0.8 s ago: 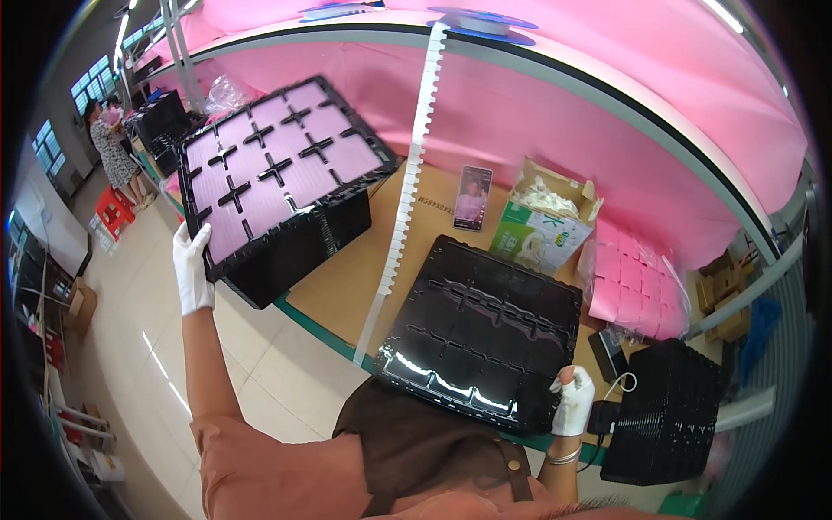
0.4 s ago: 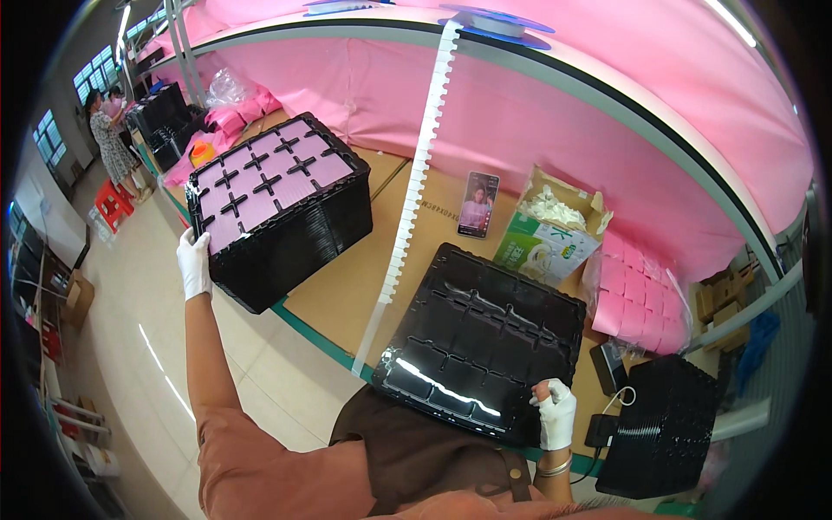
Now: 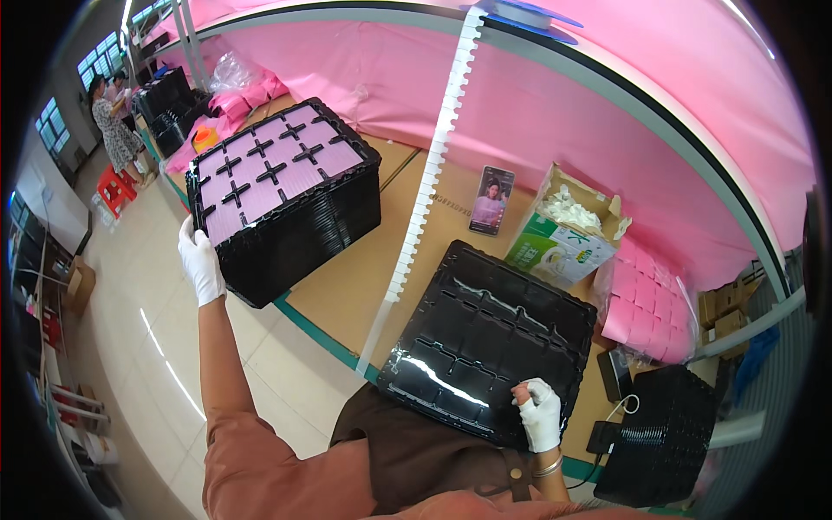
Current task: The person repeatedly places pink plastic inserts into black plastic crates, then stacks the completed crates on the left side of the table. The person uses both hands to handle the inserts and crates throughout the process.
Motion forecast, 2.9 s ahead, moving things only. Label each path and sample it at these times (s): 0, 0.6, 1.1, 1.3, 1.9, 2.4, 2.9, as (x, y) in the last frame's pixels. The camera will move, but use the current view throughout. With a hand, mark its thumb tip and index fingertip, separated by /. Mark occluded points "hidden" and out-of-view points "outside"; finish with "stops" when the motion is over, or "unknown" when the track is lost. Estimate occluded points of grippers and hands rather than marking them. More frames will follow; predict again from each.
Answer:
long strip of white stickers: (430, 175) (430, 175) (442, 182) (438, 182) (410, 184) (389, 175) (398, 182)
left hand: (198, 228)/(195, 216) (230, 244)/(216, 249) (417, 282)/(418, 288) (432, 301)/(430, 307) (407, 293)/(408, 305) (390, 292)/(387, 306) (411, 302)/(413, 311)
right hand: (516, 390)/(514, 393) (500, 395)/(502, 395) (497, 382)/(497, 380) (463, 343)/(464, 338) (429, 336)/(437, 334) (472, 271)/(484, 268) (419, 312)/(424, 309)

